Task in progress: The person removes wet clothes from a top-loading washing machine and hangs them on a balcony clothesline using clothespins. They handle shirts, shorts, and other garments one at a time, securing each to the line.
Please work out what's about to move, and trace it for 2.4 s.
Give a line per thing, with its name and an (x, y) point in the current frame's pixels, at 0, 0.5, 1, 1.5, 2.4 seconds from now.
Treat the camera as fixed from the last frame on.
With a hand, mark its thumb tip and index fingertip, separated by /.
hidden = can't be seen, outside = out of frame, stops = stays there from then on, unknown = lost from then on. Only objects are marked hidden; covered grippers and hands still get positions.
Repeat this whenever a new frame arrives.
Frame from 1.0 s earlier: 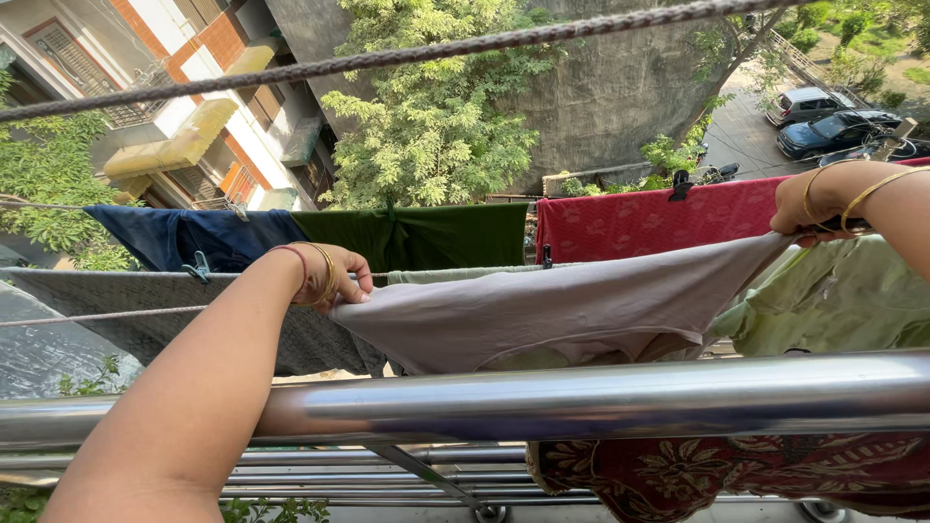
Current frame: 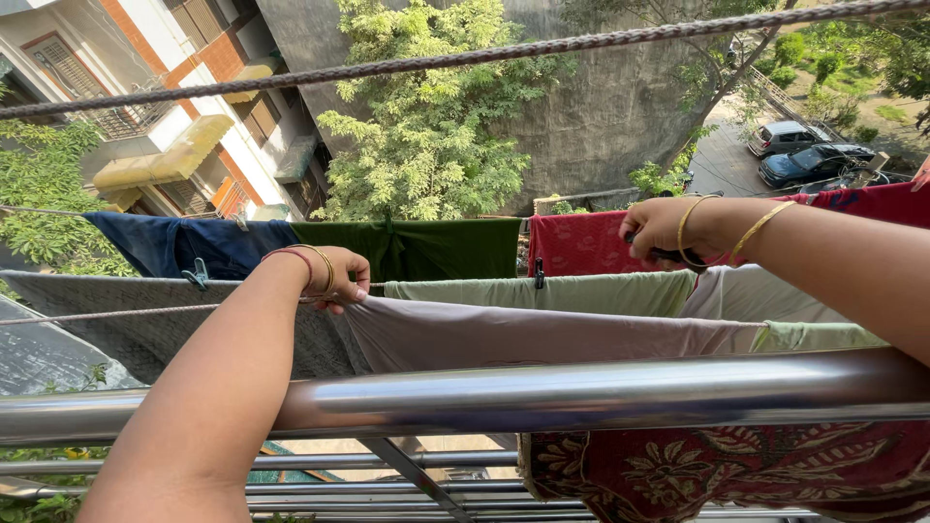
mauve-grey shirt: (545, 341) (530, 334) (535, 331) (534, 334) (758, 259)
black clothespin: (639, 244) (605, 256) (569, 269) (571, 303) outside
left hand: (365, 297)/(359, 295) (364, 287)/(357, 284) (370, 288)/(364, 285) (373, 287)/(368, 284) (906, 293)/(900, 273)
right hand: (635, 257)/(628, 244) (556, 290)/(561, 282) (577, 281)/(559, 279) (572, 315)/(564, 306) outside

